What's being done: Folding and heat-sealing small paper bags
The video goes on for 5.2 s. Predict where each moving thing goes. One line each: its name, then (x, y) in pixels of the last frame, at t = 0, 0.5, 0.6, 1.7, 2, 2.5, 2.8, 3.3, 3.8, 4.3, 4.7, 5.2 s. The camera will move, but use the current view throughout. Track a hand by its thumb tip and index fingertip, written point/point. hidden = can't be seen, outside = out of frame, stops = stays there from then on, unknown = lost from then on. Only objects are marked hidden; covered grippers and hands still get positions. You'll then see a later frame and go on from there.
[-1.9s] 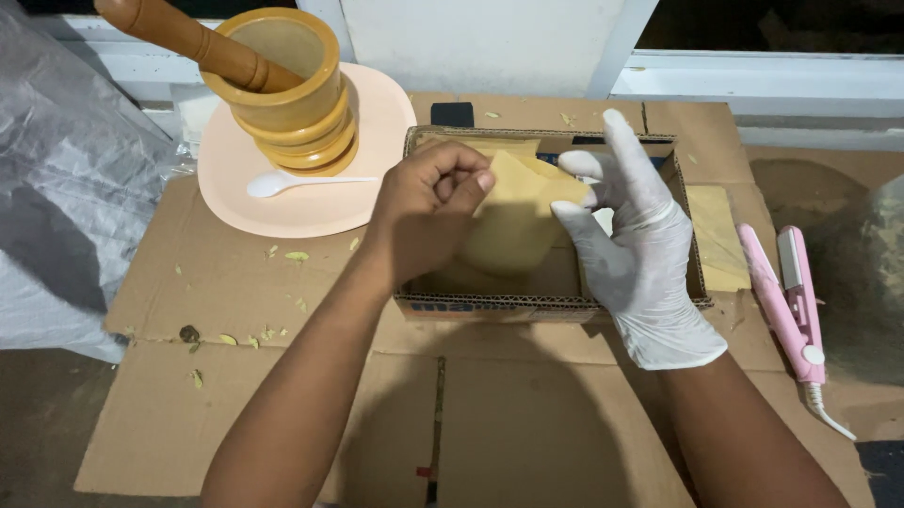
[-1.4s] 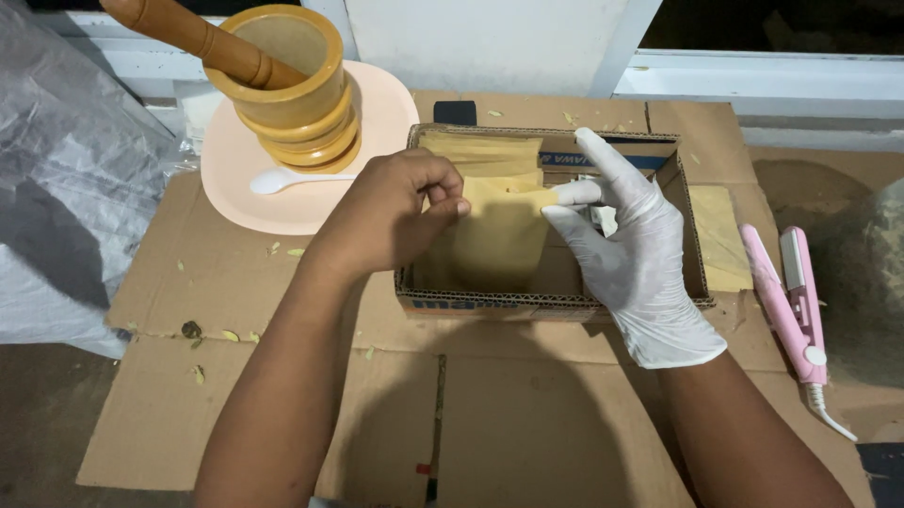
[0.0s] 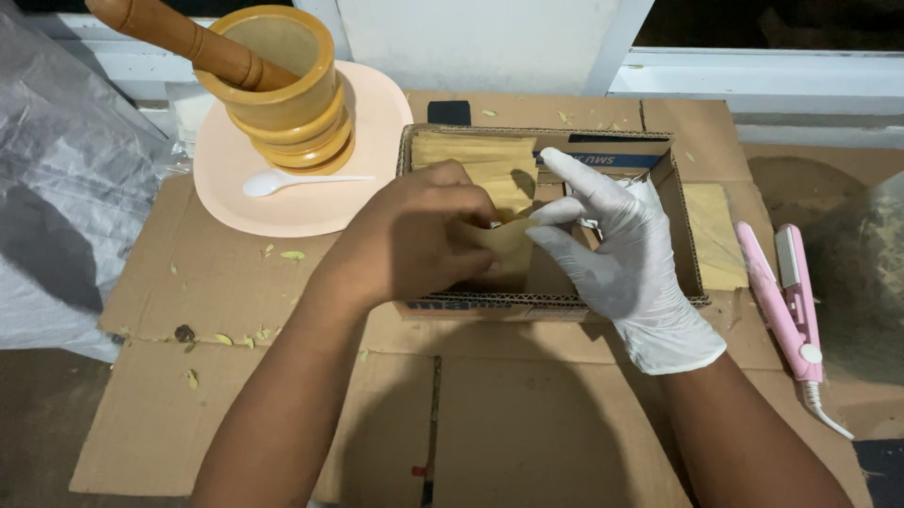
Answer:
pink heat sealer iron: (784, 302) (784, 302) (784, 302) (784, 302) (784, 302) (784, 302) (784, 302) (784, 302) (784, 302) (784, 302) (784, 302) (788, 274)
small brown paper bag: (504, 251) (503, 251) (505, 251) (503, 248) (503, 251) (502, 240) (499, 228) (492, 233) (482, 237) (509, 235) stops
left hand: (487, 257)/(490, 230) (491, 256)/(496, 228) (501, 259)/(492, 239) (492, 258)/(491, 228) (486, 255)/(464, 252) (474, 257)/(495, 227) (472, 227)/(486, 212) (471, 254)/(475, 192) (477, 248)/(470, 168) (593, 280)/(577, 136) (733, 348)/(749, 261) (743, 346)/(762, 296)
right hand: (529, 226)/(542, 152) (527, 226)/(541, 152) (528, 226)/(540, 152) (531, 225)/(547, 154) (526, 228)/(538, 153) (515, 257)/(516, 215) (514, 239)/(519, 215) (519, 239)/(526, 209) (518, 225)/(533, 189) (564, 249)/(559, 170) (775, 268)/(808, 211) (772, 306)/(815, 228)

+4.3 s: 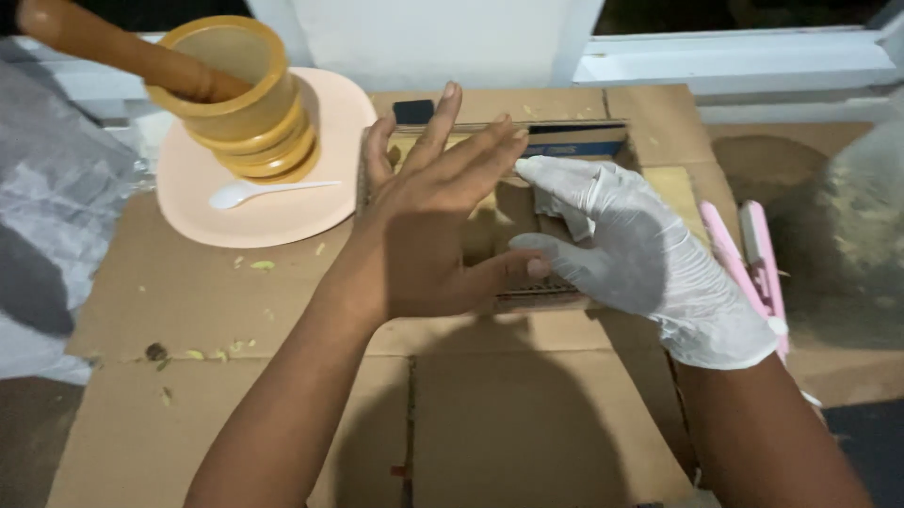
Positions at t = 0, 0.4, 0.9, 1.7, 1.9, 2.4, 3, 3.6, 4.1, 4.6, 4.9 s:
pink heat sealer iron: (749, 265) (749, 265) (752, 250) (793, 231) (750, 201) (510, 176) (517, 190) (497, 198) (493, 201) stops
small brown paper bag: (487, 233) (487, 233) (487, 233) (487, 233) (487, 233) (487, 233) (456, 234) stops
left hand: (545, 269)/(521, 127) (695, 327)/(705, 241) (710, 324)/(727, 273) (730, 324)/(736, 249) (697, 301)/(702, 210) (432, 245)/(408, 207) (447, 230)/(432, 217) (453, 228)/(420, 194) (452, 239)/(426, 189) (449, 237)/(435, 203) (469, 242)/(447, 195)
right hand: (520, 240)/(509, 161) (732, 245)/(760, 187) (739, 283)/(776, 204) (779, 254)/(774, 191) (753, 220)/(716, 165) (514, 192)/(497, 187) (529, 207)/(525, 154) (508, 215)/(503, 175) (505, 217)/(498, 179) (506, 209)/(493, 187) (505, 212)/(493, 190)

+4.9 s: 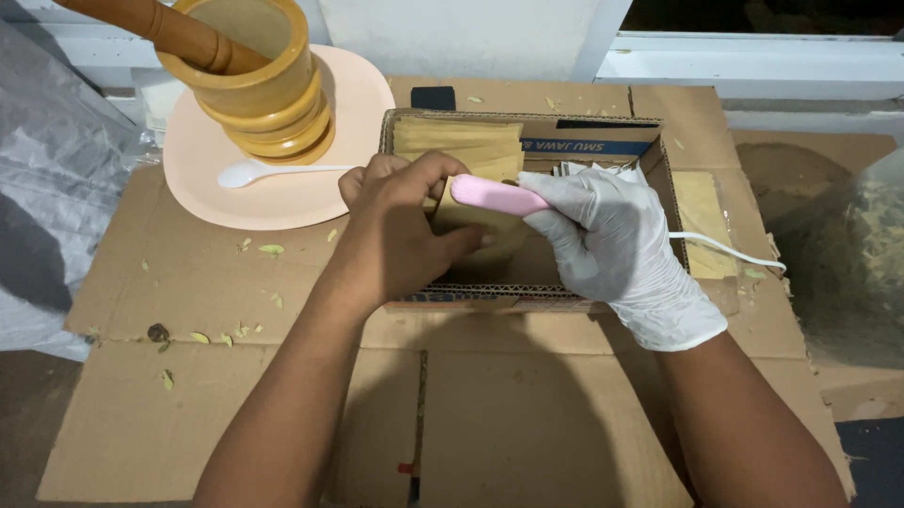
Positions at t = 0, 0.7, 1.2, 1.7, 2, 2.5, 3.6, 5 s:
left hand: (489, 237)/(467, 187) (480, 229)/(469, 196) (491, 236)/(460, 216) (495, 234)/(459, 209) (481, 238)/(466, 185) (473, 236)/(460, 193) (479, 238)/(473, 228) (473, 234)/(463, 217)

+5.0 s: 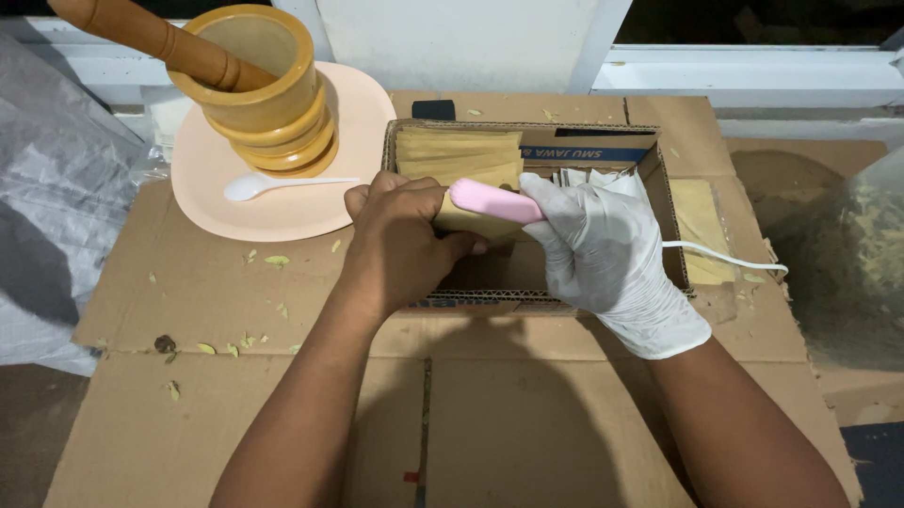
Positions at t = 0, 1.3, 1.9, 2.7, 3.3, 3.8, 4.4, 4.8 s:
pink heat sealer iron: (508, 205) (512, 197) (510, 161) (513, 173) stops
small brown paper bag: (479, 231) (480, 224) (484, 206) (486, 212) stops
left hand: (475, 242)/(465, 225) (482, 234)/(454, 222) (494, 205)/(456, 207) (492, 210)/(467, 219) (488, 213)/(481, 205) stops
right hand: (536, 220)/(521, 177) (537, 216)/(528, 167) (538, 179)/(522, 128) (540, 183)/(537, 116) (538, 184)/(530, 120) (540, 186)/(531, 120) (537, 188)/(531, 121) (535, 194)/(532, 121)

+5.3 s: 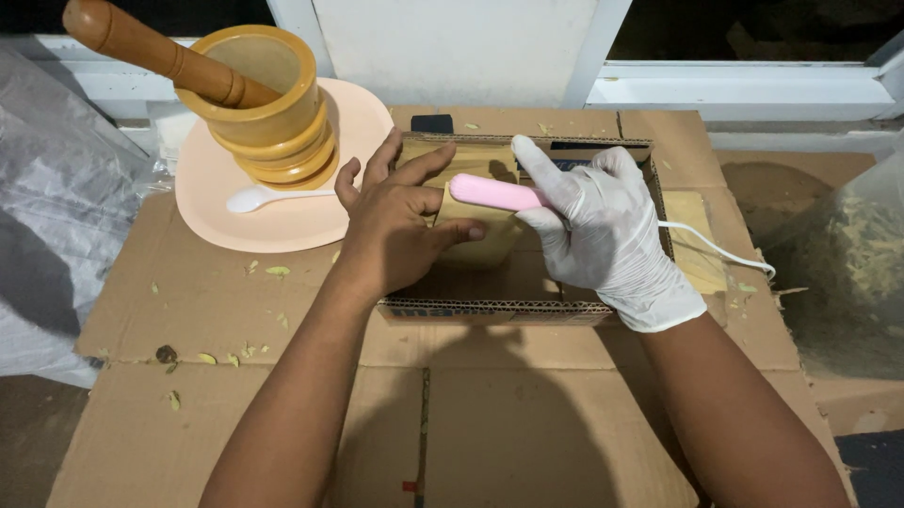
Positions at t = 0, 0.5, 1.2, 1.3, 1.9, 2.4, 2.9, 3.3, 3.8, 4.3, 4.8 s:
pink heat sealer iron: (506, 195) (503, 196) (510, 206) (511, 208) (512, 208) (511, 210) (509, 210) (509, 210) (508, 208) (515, 191) (556, 178)
left hand: (486, 229)/(468, 228) (478, 209)/(459, 232) (485, 224)/(469, 236) (488, 226)/(478, 234) (493, 245)/(441, 250) (491, 241)/(455, 246) (489, 239)/(468, 242) (487, 237)/(464, 241) (485, 246)/(460, 229) (477, 236)/(441, 239) (418, 179)/(393, 167)
right hand: (528, 208)/(523, 141) (527, 209)/(523, 147) (519, 208)/(515, 173) (517, 205)/(538, 212) (520, 206)/(551, 216) (522, 208)/(558, 231) (521, 207)/(558, 229) (520, 206)/(559, 231) (516, 208)/(546, 214) (500, 223)/(520, 162) (532, 217)/(549, 165)

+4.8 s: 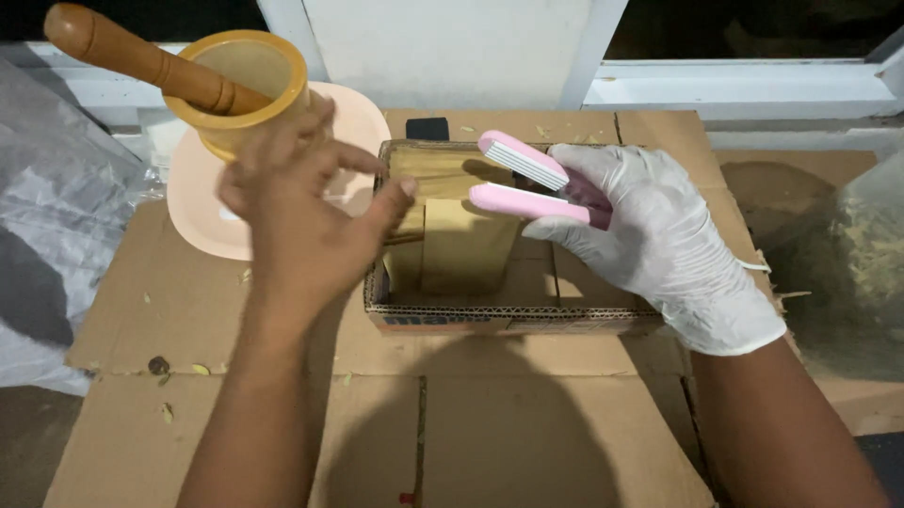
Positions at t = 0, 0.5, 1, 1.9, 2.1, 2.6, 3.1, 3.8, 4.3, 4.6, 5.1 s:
pink heat sealer iron: (548, 188) (663, 194) (752, 223) hidden hidden (718, 285) stops
small brown paper bag: (468, 247) (468, 247) (468, 247) (468, 247) (468, 247) (468, 247) (460, 233) (453, 226) (449, 209) stops
left hand: (408, 188)/(383, 175) (620, 205)/(620, 149) (763, 279)/(735, 217) (703, 284)/(678, 206) (609, 258)/(612, 169) (406, 196)/(398, 168) (436, 247)/(425, 221) (412, 233)/(381, 167) (414, 255)/(411, 250) (409, 247)/(403, 247) (397, 245)/(405, 251)
right hand: (526, 225)/(543, 172) (614, 229)/(656, 220) (708, 243)/(756, 251) (676, 232)/(699, 197) (616, 240)/(628, 191) (477, 226)/(477, 181) (474, 215)/(490, 220) (494, 246)/(490, 233) (471, 267)/(475, 235) (491, 242)/(494, 206) (506, 259)/(516, 249)

